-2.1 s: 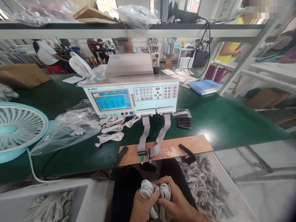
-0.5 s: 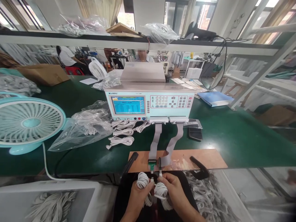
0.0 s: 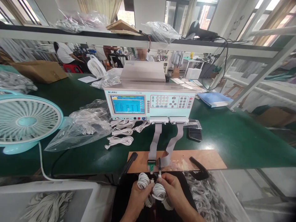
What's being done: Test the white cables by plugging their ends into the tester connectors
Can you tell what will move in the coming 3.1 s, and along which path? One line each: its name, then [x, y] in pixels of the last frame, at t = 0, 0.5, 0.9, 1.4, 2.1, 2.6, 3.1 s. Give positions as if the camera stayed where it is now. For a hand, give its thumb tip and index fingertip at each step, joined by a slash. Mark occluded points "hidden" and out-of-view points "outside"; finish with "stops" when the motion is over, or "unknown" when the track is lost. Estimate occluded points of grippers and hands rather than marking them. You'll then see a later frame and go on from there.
right hand: [159, 178]/[159, 184] [159, 177]/[160, 184] [160, 175]/[158, 181] stops

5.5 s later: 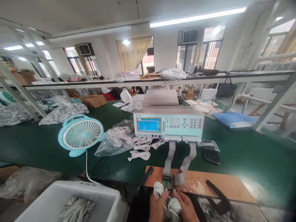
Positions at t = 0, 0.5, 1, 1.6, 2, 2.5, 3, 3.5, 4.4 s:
coiled white cable: [174, 208] [174, 217] hidden hidden hidden hidden hidden hidden hidden
coiled white cable: [159, 191] [159, 203] outside outside outside [175, 214] [175, 215] [173, 210] [173, 210]
left hand: [170, 190]/[168, 193] [170, 201]/[168, 204] outside outside [176, 206]/[176, 216] [171, 198]/[173, 205] [169, 198]/[170, 209] [168, 194]/[169, 206] [167, 191]/[168, 204]
right hand: [174, 193]/[172, 199] [173, 200]/[174, 212] outside/[201, 216] outside/[182, 220] [180, 211]/[178, 218] [176, 195]/[174, 202] [175, 195]/[175, 203] [174, 194]/[173, 199] [174, 193]/[170, 194]

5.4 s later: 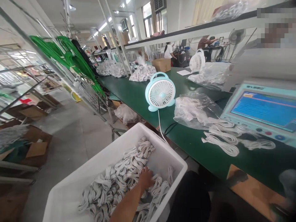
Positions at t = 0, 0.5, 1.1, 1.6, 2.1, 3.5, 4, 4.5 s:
coiled white cable: hidden [154, 161] outside outside hidden hidden outside outside
left hand: [155, 173]/[154, 171] [154, 158]/[154, 156] outside outside unknown

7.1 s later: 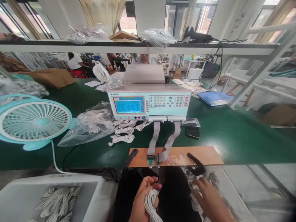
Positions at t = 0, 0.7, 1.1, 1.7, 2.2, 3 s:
coiled white cable: [152, 205] [161, 214] [155, 214] [156, 186] stops
left hand: [153, 185]/[153, 182] [164, 199]/[164, 200] unknown
right hand: [189, 189]/[189, 191] [164, 203]/[160, 203] [158, 206]/[157, 208] [159, 170]/[156, 175] [157, 169]/[158, 176] [157, 169]/[154, 170]

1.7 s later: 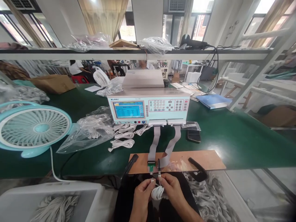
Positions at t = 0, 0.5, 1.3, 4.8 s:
left hand: [156, 180]/[158, 181] [153, 179]/[156, 188] [152, 176]/[153, 187] [148, 194]/[143, 179]
right hand: [160, 176]/[158, 182] [158, 175]/[159, 182] [158, 175]/[155, 176] [158, 177]/[157, 182]

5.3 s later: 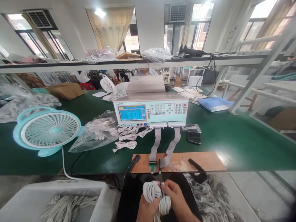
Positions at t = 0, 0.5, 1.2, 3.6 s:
coiled white cable: [152, 194] [166, 200] [163, 199] [159, 186]
left hand: [161, 196]/[158, 184] [178, 207]/[169, 190] [159, 191]/[162, 191] [154, 171]/[153, 181]
right hand: [163, 184]/[168, 192] [176, 205]/[173, 206] [161, 180]/[161, 188] [158, 174]/[159, 181]

